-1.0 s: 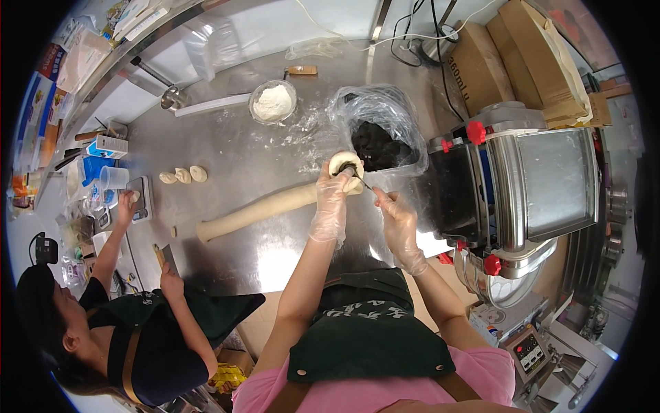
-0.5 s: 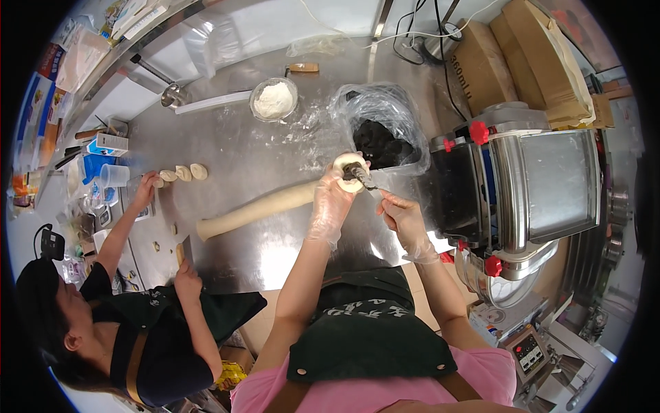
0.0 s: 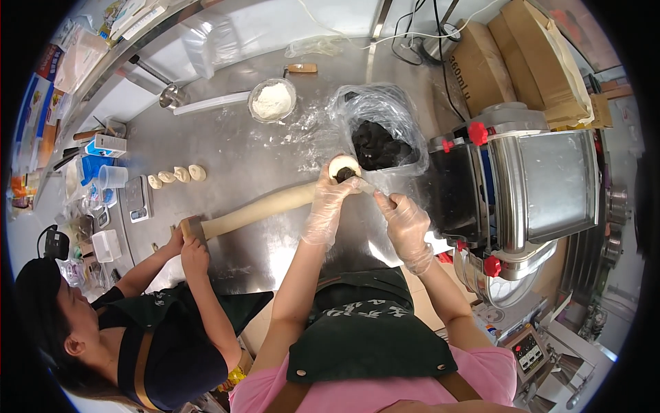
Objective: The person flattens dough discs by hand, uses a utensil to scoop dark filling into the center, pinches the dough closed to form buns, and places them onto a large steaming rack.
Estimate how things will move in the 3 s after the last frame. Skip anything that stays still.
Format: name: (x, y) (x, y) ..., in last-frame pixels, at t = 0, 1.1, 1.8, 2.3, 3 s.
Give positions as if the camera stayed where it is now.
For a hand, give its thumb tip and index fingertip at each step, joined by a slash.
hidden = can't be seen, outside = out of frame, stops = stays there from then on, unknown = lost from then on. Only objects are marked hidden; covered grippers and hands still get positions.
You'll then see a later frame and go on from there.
dough wrapper with dark filling: (345, 171) (336, 171) (341, 171) (344, 177) (350, 195)
metal filling spatula: (372, 190) (362, 163) (362, 184) (383, 161) (383, 161)
left hand: (352, 174)/(346, 157) (315, 164)/(332, 158) (342, 171)/(339, 156) (349, 180)/(347, 164) (345, 191)/(353, 176)
right hand: (386, 205)/(383, 194) (377, 182)/(372, 168) (378, 205)/(372, 187) (373, 187)/(373, 178) (387, 196)/(377, 182)

